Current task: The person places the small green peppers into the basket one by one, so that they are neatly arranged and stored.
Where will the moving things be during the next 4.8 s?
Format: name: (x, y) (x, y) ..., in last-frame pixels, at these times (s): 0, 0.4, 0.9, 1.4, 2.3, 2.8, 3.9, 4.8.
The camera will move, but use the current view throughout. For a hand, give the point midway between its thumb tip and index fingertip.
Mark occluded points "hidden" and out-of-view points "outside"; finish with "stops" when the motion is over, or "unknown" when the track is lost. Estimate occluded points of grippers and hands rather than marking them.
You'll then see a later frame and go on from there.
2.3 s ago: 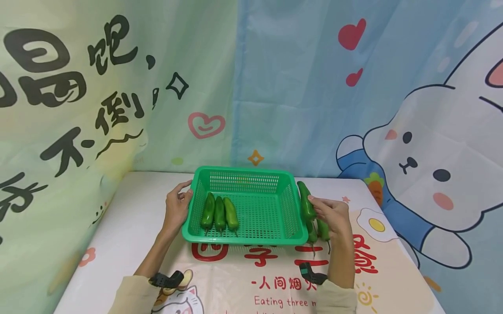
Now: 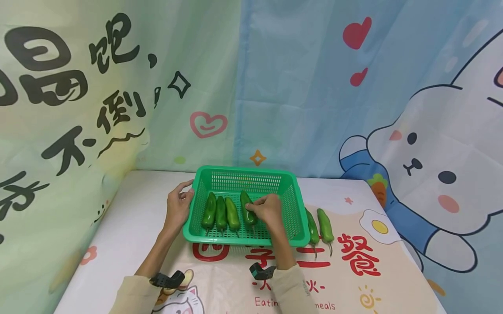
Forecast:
right hand: (257, 204) (255, 208) (250, 206) (251, 206) (263, 206) (277, 199) (327, 206) (332, 220)

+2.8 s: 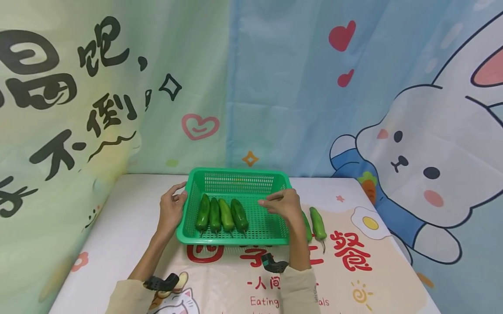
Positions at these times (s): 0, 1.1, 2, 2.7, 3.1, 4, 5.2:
light green pepper: (317, 223) (317, 223) (317, 223) (319, 221) (317, 219) (315, 209) (301, 202)
right hand: (269, 198) (319, 204) (324, 218) (325, 217) (325, 217) (323, 207) (308, 199)

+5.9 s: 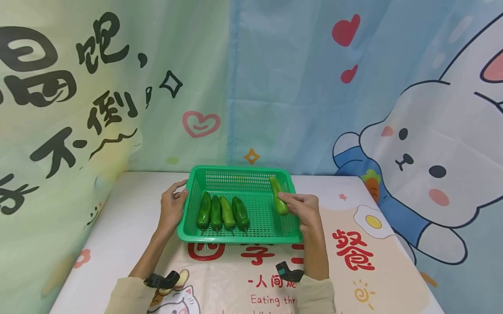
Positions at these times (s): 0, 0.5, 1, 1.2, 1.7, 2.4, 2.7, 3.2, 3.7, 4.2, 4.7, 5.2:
light green pepper: (278, 196) (266, 197) (257, 202) (255, 207) (252, 210) stops
right hand: (288, 194) (273, 195) (265, 200) (263, 203) (259, 208) (259, 208) (263, 205) (268, 204) (282, 194) (303, 195) (317, 205) (313, 217)

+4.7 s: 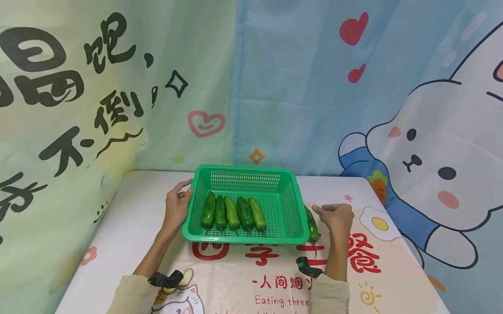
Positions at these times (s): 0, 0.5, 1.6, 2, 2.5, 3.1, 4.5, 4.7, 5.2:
green pepper with long stem: (311, 224) (312, 225) (312, 220) (314, 219) (317, 214) (316, 208) (286, 198) (280, 198) (270, 199)
right hand: (322, 206) (318, 218) (318, 216) (320, 214) (325, 209) (323, 204) (294, 191) (288, 191) (279, 193)

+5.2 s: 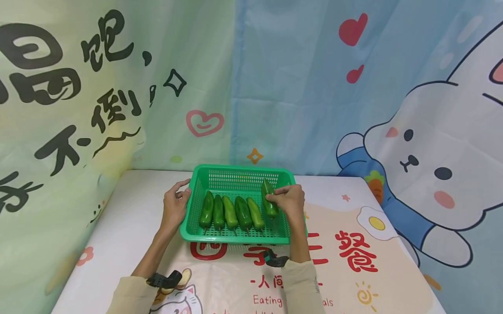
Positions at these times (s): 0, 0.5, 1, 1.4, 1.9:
green pepper with long stem: (269, 199) (268, 207) (266, 210) stops

